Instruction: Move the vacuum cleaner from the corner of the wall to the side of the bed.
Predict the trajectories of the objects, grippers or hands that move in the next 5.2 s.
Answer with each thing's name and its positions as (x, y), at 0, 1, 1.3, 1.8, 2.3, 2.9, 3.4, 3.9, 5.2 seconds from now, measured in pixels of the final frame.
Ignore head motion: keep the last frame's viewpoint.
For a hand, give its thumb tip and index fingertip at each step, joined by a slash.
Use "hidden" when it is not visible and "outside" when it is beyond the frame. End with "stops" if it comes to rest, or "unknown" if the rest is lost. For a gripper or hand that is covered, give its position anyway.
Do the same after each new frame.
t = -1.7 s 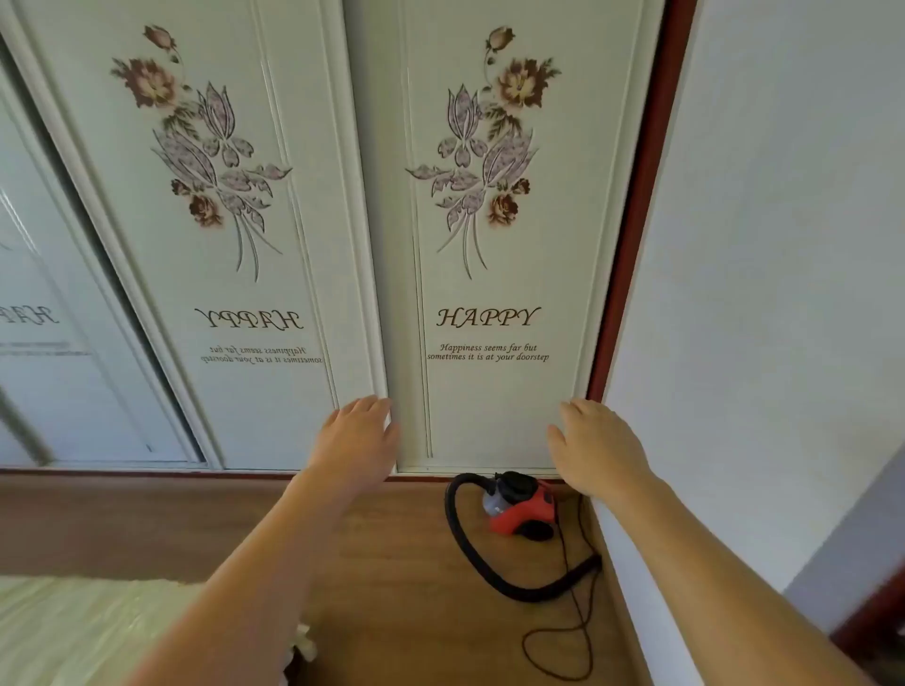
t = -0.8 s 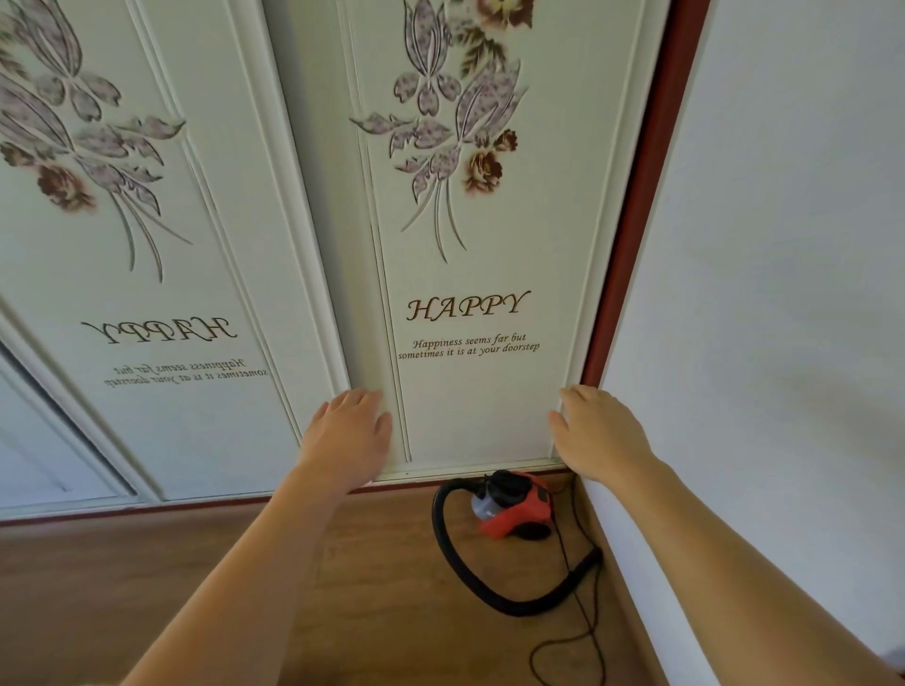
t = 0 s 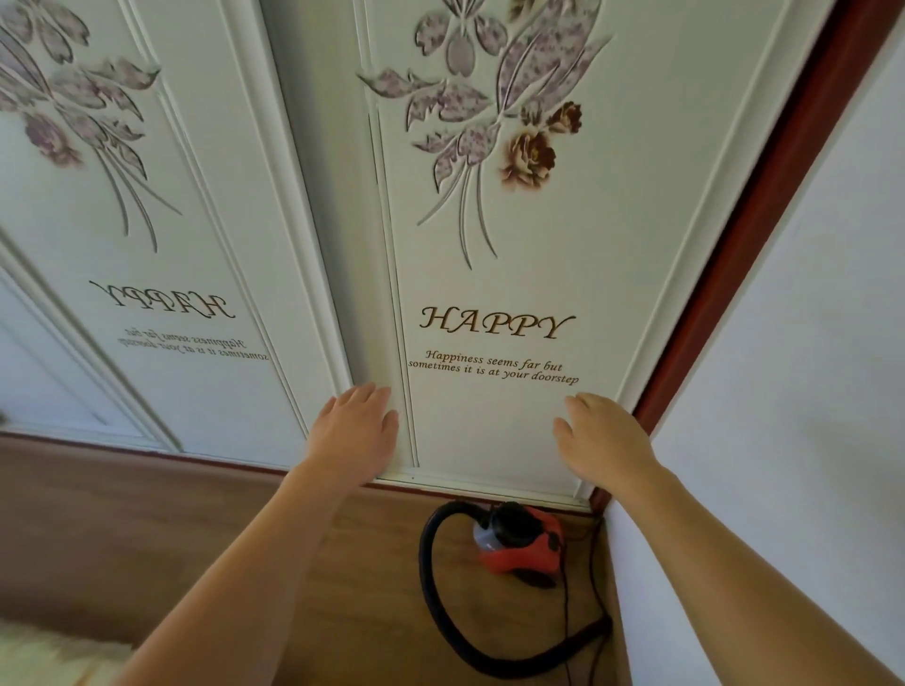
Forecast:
red and black vacuum cleaner: (519, 542) (519, 542) (519, 542) (519, 542) (519, 542) (516, 542) (516, 547) (495, 542) (376, 475)
black ribbed vacuum hose: (441, 622) (441, 622) (441, 622) (441, 622) (428, 603) (426, 613) (422, 605) (401, 580) (248, 501)
black power plug with cord: hidden hidden hidden hidden hidden (500, 512) (493, 517) (476, 501) (345, 407)
left hand: (393, 405)/(389, 383) (421, 419)/(417, 407) (433, 466)/(428, 457) (440, 519)/(434, 507) (436, 537)/(423, 522) (434, 547)/(418, 537) (429, 544)/(415, 533) (405, 524)/(391, 512) (247, 455)/(219, 432)
right hand: (562, 415)/(570, 414) (523, 423)/(529, 418) (515, 461)/(523, 464) (506, 502)/(511, 499) (504, 508)/(509, 504) (504, 509)/(507, 515) (500, 518)/(502, 522) (483, 503)/(483, 510) (357, 412)/(358, 436)

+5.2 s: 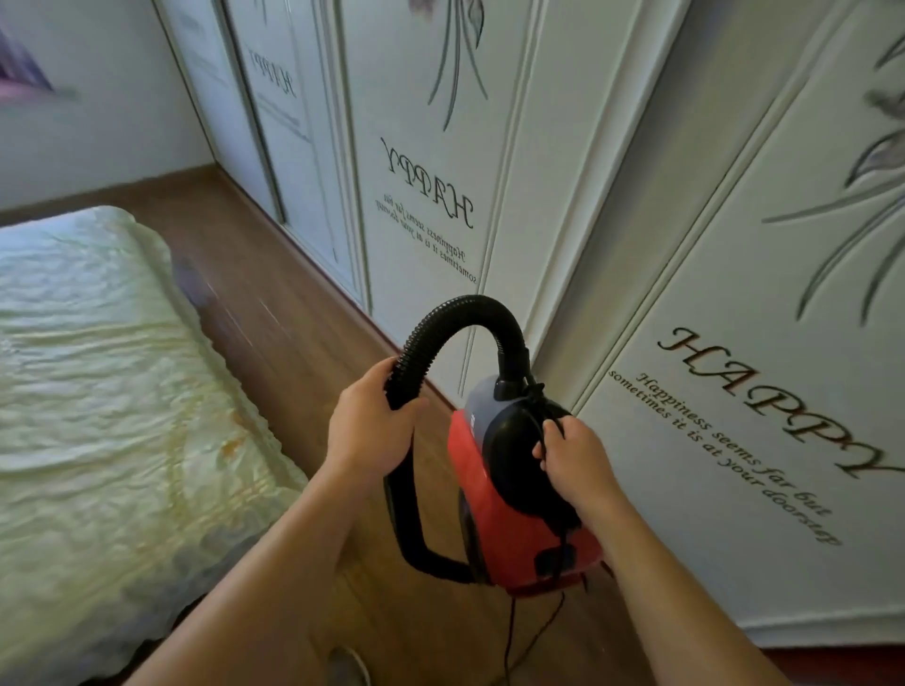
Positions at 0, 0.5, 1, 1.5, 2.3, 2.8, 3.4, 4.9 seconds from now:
red and black vacuum cleaner: (520, 484) (399, 360) (317, 255) (295, 168) (217, 90) (187, 58) (119, 27) outside
black ribbed vacuum hose: (399, 438) (264, 322) (202, 220) (207, 162) (147, 78) (127, 48) (62, 16) outside
black power plug with cord: (539, 403) (423, 269) (326, 167) (278, 102) (197, 39) (164, 14) outside outside
left hand: (422, 395)/(411, 354) (298, 291)/(286, 250) (222, 197)/(201, 158) (204, 130)/(186, 101) (144, 52)/(128, 35) (119, 20)/(102, 6) outside outside
right hand: (549, 418)/(534, 444) (437, 279)/(418, 315) (339, 178)/(325, 199) (288, 111)/(282, 127) (206, 47)/(202, 56) (173, 21)/(170, 29) outside outside

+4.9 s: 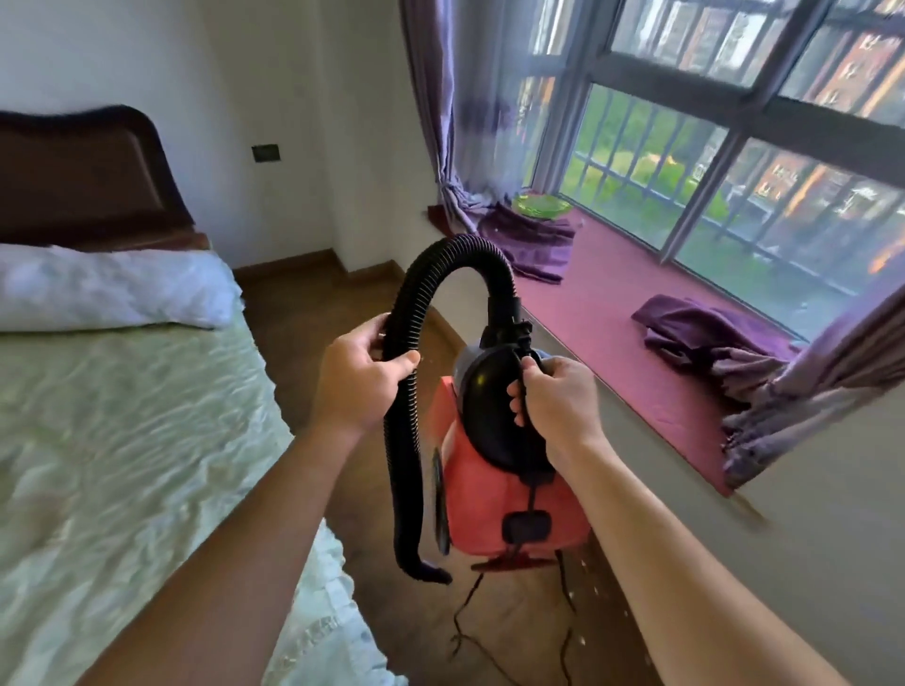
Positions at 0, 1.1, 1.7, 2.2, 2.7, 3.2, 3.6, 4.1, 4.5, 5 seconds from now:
red and black vacuum cleaner: (502, 453) (349, 235) (303, 166) (292, 128) (262, 105) (240, 89) (233, 87) (219, 108) (218, 137) (233, 161)
black ribbed vacuum hose: (402, 403) (282, 232) (240, 154) (240, 121) (217, 98) (197, 80) (199, 83) (197, 122) (206, 161) (248, 188)
black power plug with cord: (522, 341) (335, 176) (291, 118) (277, 90) (249, 70) (222, 59) (201, 68) (177, 101) (179, 142) (213, 179)
left hand: (417, 351)/(417, 330) (273, 199)/(267, 184) (237, 134)/(231, 123) (235, 99)/(226, 88) (211, 80)/(206, 69) (190, 66)/(186, 54) (184, 71)/(176, 58) (178, 113)/(165, 106) (194, 161)/(184, 155) (241, 192)/(235, 187)
right hand: (526, 359)/(513, 374) (345, 187)/(339, 196) (300, 127)/(296, 135) (287, 98)/(283, 105) (258, 79)/(256, 85) (231, 67)/(230, 71) (212, 76)/(213, 80) (187, 105)/(194, 108) (185, 143)/(194, 144) (215, 178)/(223, 173)

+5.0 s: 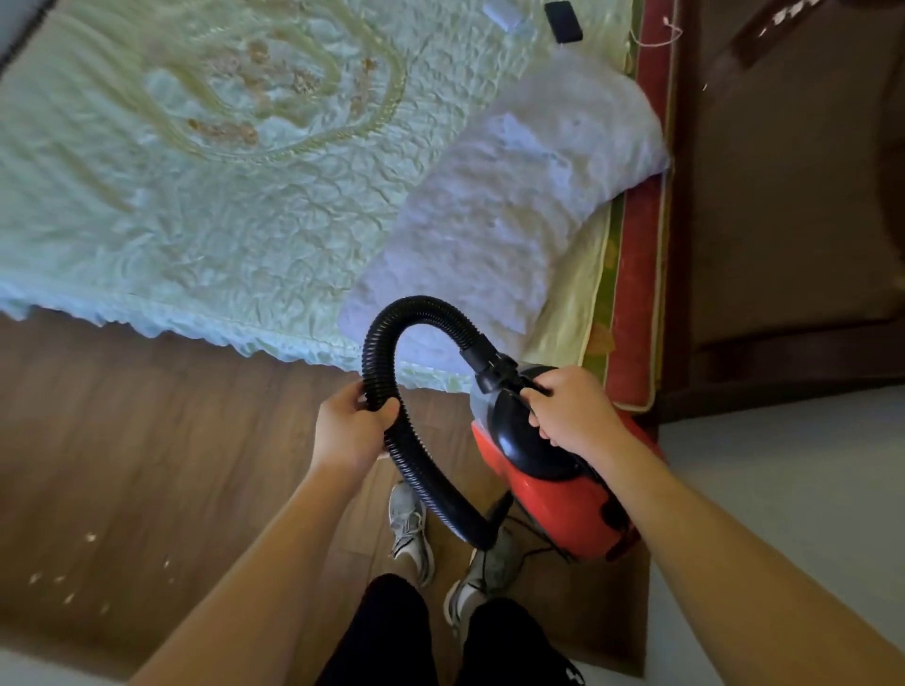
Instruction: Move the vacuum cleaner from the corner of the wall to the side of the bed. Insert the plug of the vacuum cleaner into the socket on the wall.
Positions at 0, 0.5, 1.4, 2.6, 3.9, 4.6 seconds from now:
red and black vacuum cleaner: (563, 464) (560, 467) (529, 466) (513, 455) (524, 453) (524, 453)
black ribbed vacuum hose: (393, 429) (420, 467) (425, 491) (431, 508) (420, 505) (486, 576)
black power plug with cord: (512, 379) (506, 411) (487, 440) (496, 432) (546, 428) (640, 426)
left hand: (390, 407)/(396, 395) (423, 444)/(427, 433) (427, 458)/(426, 448) (436, 469)/(434, 454) (442, 472)/(422, 445) (524, 476)/(514, 439)
right hand: (526, 390)/(533, 416) (515, 421)/(527, 437) (496, 445)/(505, 455) (507, 438)/(506, 432) (554, 441)/(554, 435) (637, 439)/(638, 439)

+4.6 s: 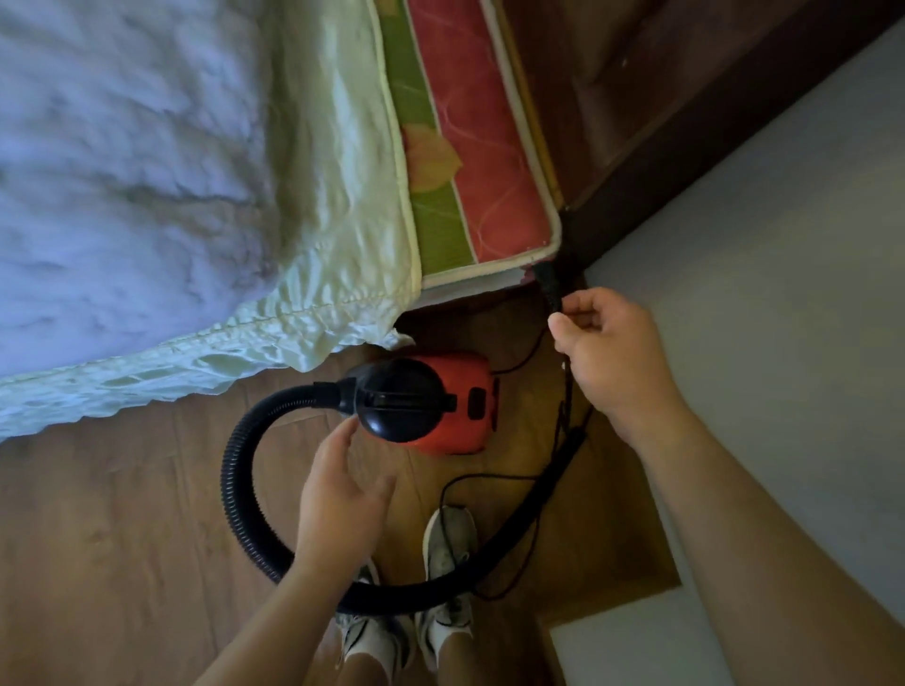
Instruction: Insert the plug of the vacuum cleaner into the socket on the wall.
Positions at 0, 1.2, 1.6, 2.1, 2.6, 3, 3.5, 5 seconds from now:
black power plug with cord: (547, 280) outside outside outside outside outside outside outside
left hand: (394, 468)/(354, 412) (700, 536)/(736, 540) (734, 611)/(769, 630) (764, 634)/(805, 659) (790, 662)/outside (801, 660)/outside (824, 664)/outside outside
right hand: (552, 308)/(554, 308) outside outside outside outside outside outside outside

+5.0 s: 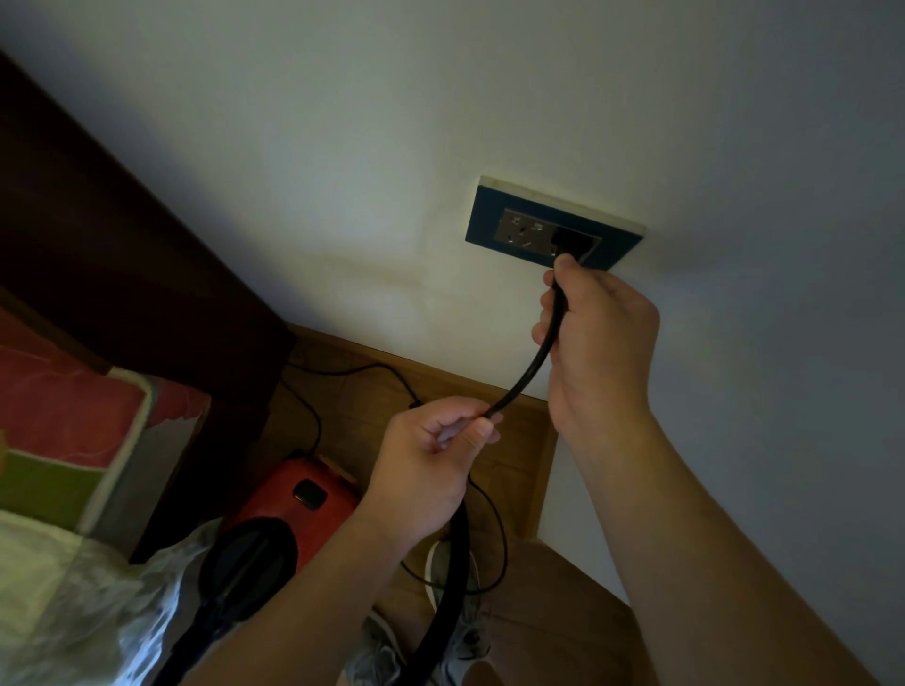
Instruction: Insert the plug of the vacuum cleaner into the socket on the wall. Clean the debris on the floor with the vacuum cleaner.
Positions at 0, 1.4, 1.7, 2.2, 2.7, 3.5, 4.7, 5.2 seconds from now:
left hand: (485, 420)/(500, 411) (439, 492)/(449, 464) (425, 502)/(432, 465) (384, 498)/(377, 440) (203, 600)/(172, 536) outside outside outside
right hand: (555, 257)/(539, 278) (539, 305)/(570, 267) (507, 345)/(532, 262) (376, 349)/(372, 276) (252, 450)/(250, 392) outside outside outside

